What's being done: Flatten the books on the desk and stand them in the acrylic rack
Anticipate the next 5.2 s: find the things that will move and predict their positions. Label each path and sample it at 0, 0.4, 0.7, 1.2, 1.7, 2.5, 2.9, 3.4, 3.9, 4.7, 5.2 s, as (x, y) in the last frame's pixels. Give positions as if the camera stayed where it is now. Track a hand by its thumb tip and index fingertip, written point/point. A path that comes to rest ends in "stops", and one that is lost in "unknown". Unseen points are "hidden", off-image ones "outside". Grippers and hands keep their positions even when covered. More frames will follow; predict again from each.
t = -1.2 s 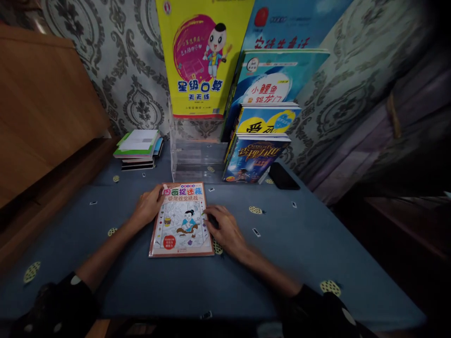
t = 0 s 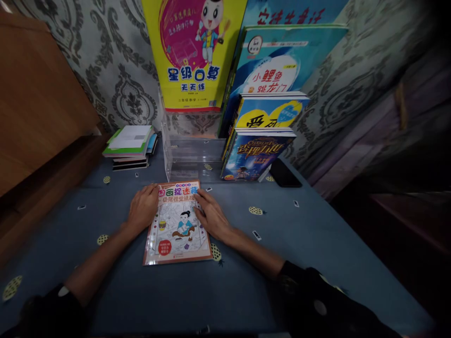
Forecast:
orange-bordered picture puzzle book: (178, 221) (178, 221) (178, 222) (178, 232) stops
left hand: (156, 194)/(161, 188) (158, 194)/(164, 187) (161, 194)/(167, 187) (161, 202)/(167, 193) (173, 202)/(175, 192) (188, 201)/(192, 191) (197, 200)/(202, 190) (197, 199)/(204, 192) (199, 202)/(205, 198) (197, 210)/(206, 205) (197, 216)/(208, 212)
right hand: (195, 208)/(190, 196) (195, 208)/(189, 195) (194, 209)/(190, 196) (193, 210)/(190, 198) (192, 209)/(189, 197) (198, 205)/(195, 187) (203, 202)/(202, 181) (205, 205)/(203, 183) (208, 211)/(204, 188) (208, 223)/(195, 210) (207, 231)/(193, 219)

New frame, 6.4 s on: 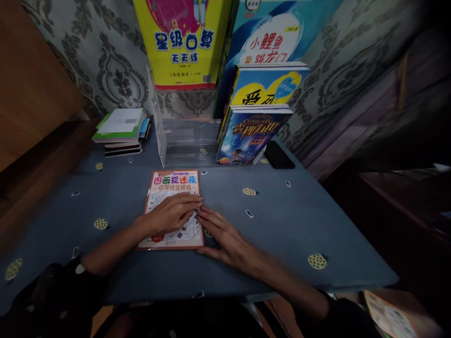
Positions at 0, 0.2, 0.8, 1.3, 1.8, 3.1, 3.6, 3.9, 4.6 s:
left hand: (193, 211)/(203, 206) (193, 203)/(203, 199) (193, 213)/(204, 208) (194, 239)/(208, 231) (177, 252)/(196, 235) (140, 258)/(156, 240) (145, 248)/(156, 238) (160, 218)/(166, 205) (154, 184)/(148, 178)
right hand: (198, 251)/(193, 217) (199, 240)/(193, 211) (198, 235)/(195, 222) (198, 233)/(194, 215) (198, 236)/(189, 223) (146, 207)/(142, 194) (174, 194)/(176, 178) (180, 203)/(185, 184) (182, 207)/(188, 186)

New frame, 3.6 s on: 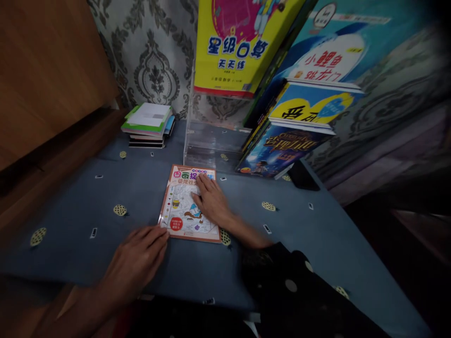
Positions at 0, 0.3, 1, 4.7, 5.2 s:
orange-bordered picture puzzle book: (191, 201) (192, 202) (192, 209) (205, 181) (205, 181)
left hand: (163, 242)/(173, 234) (178, 215)/(183, 203) (176, 181)/(171, 173) (193, 192)/(188, 183) (194, 197)/(186, 183)
right hand: (192, 193)/(195, 178) (197, 204)/(204, 186) (200, 209)/(207, 188) (226, 204)/(220, 186) unknown

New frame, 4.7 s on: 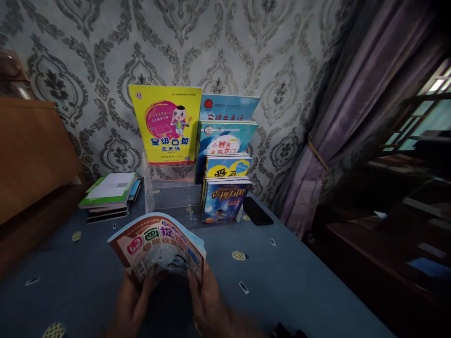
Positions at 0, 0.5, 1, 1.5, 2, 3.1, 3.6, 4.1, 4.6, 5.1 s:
orange-bordered picture puzzle book: (163, 250) (167, 248) (173, 249) (174, 269) (165, 271) (173, 123) (169, 137) (169, 151) stops
left hand: (152, 268)/(148, 257) (154, 274)/(147, 256) (149, 270)/(140, 247) (146, 291)/(159, 259) (138, 290)/(140, 278) (142, 145)/(136, 135) unknown

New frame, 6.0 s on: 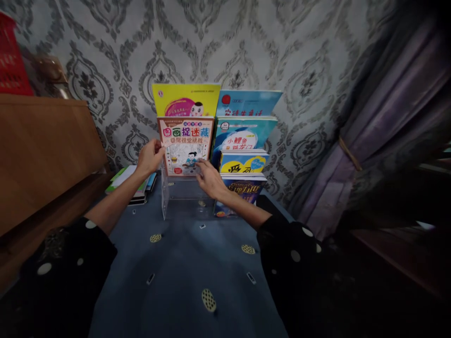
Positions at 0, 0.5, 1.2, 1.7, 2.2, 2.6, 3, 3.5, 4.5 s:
thin white booklet: (125, 177) (125, 177) (125, 177) (135, 177) (132, 180) (133, 179) (132, 180) (131, 186) (127, 232)
left hand: (164, 149)/(163, 150) (164, 153)/(162, 154) (161, 160)/(160, 159) (134, 187)/(132, 182) (138, 192)/(135, 186) (129, 194)/(134, 191) (128, 192)/(131, 193) (128, 200)/(133, 187) (133, 215)/(135, 207)
right hand: (198, 176)/(192, 164) (199, 178)/(192, 168) (200, 187)/(192, 176) (199, 249)/(191, 243) stops

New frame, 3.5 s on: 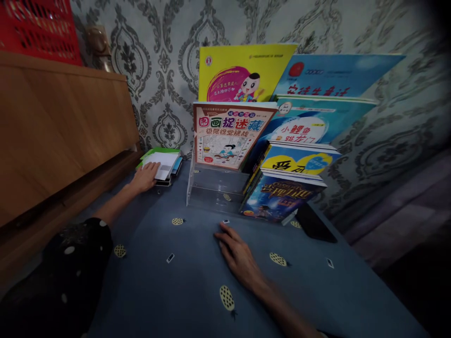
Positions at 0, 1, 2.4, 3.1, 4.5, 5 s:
thin white booklet: (159, 165) (152, 207) (188, 252) (187, 249) (188, 239) (186, 239)
left hand: (155, 178)/(160, 167) (158, 193)/(160, 186) (187, 231)/(188, 216) (189, 231)/(188, 216) (198, 221)/(211, 214) (183, 217)/(189, 209)
right hand: (220, 242)/(212, 236) (220, 242)/(211, 236) (205, 266)/(200, 248) (201, 255)/(195, 236) (201, 242)/(202, 227) (202, 243)/(201, 228)

